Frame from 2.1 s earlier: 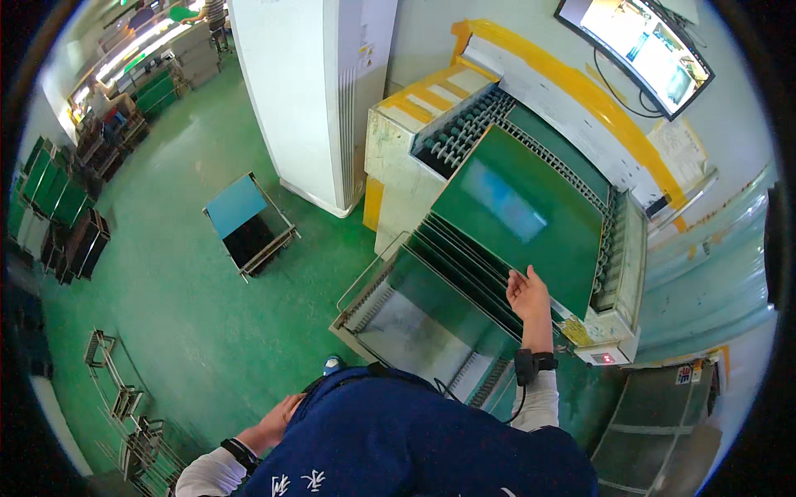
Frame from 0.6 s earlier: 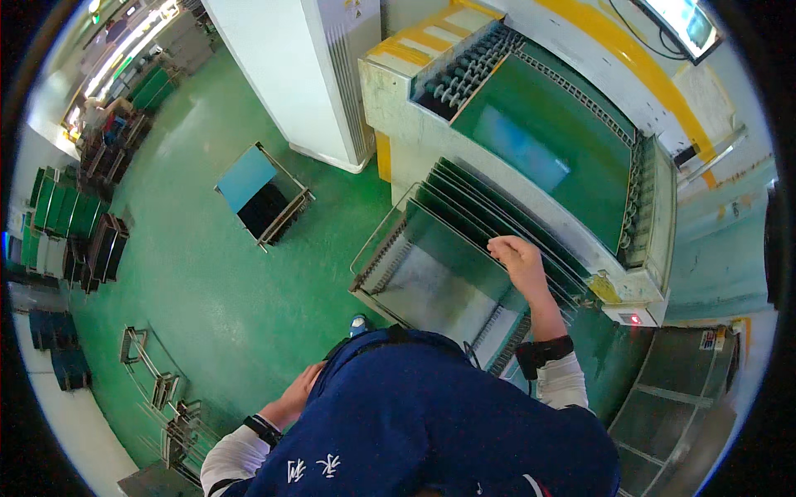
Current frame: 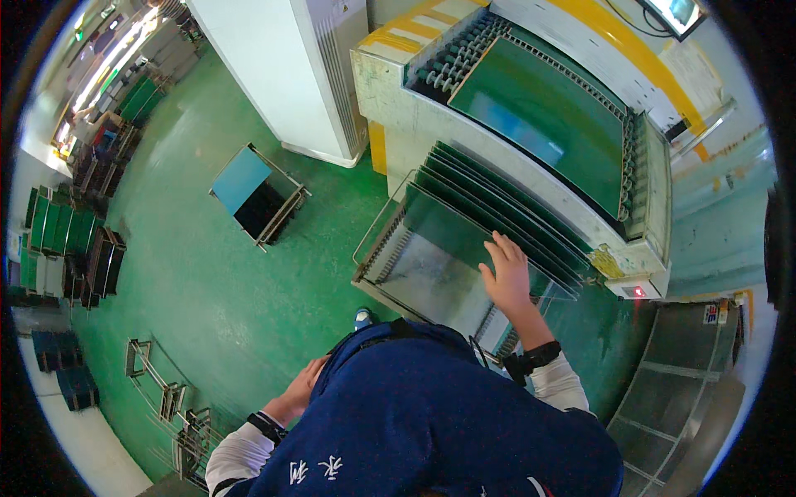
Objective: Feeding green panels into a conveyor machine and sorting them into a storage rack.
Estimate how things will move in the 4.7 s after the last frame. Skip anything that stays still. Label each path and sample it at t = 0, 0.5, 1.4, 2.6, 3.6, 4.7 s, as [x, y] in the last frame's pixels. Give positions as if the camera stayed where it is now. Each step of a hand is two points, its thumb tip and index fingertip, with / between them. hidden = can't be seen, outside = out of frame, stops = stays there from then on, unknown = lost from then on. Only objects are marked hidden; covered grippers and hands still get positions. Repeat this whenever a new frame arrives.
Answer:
left hand: [336, 390]/[334, 360] [328, 397]/[327, 366] [331, 407]/[326, 367] [331, 393]/[331, 371] stops
right hand: [485, 268]/[490, 244] [480, 269]/[488, 240] [494, 247]/[502, 236] stops

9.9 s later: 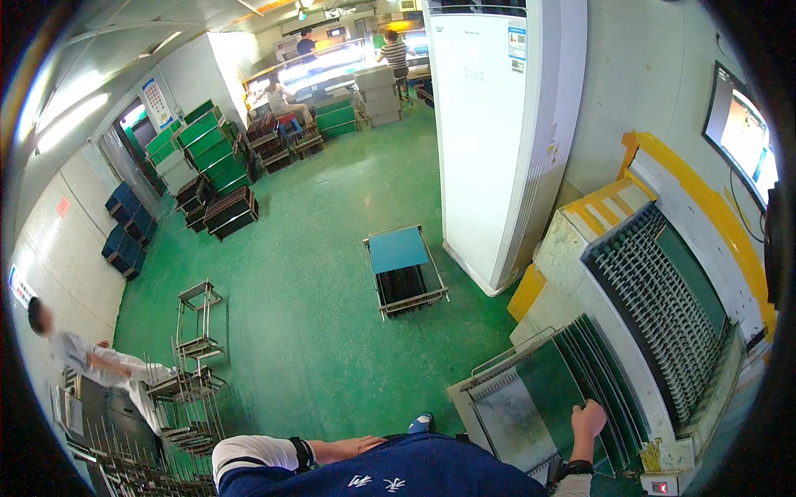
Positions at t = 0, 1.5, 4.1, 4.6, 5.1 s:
green panel: [552, 391] [611, 379] [680, 307] stops
right hand: [577, 410]/[588, 405] [652, 411]/[661, 404] [647, 344]/[660, 332] [647, 346]/[660, 334] [571, 401]/[585, 382]

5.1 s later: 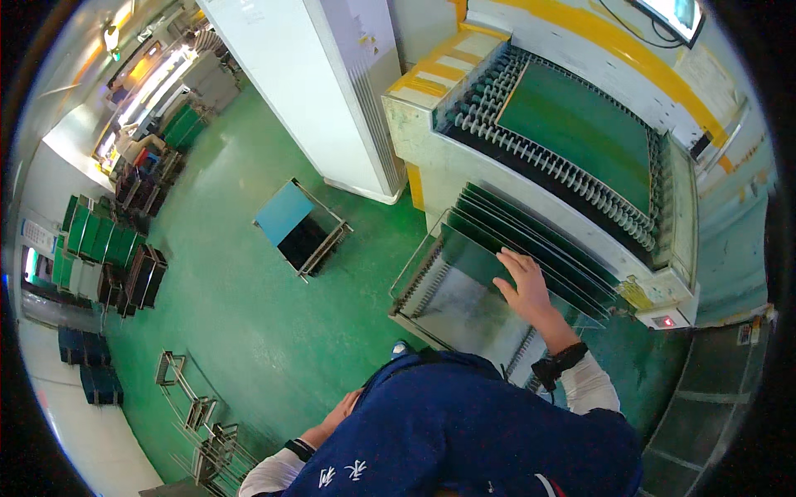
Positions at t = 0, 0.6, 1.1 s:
right hand: [500, 280]/[505, 254] [519, 275]/[526, 263] [521, 275]/[529, 262]

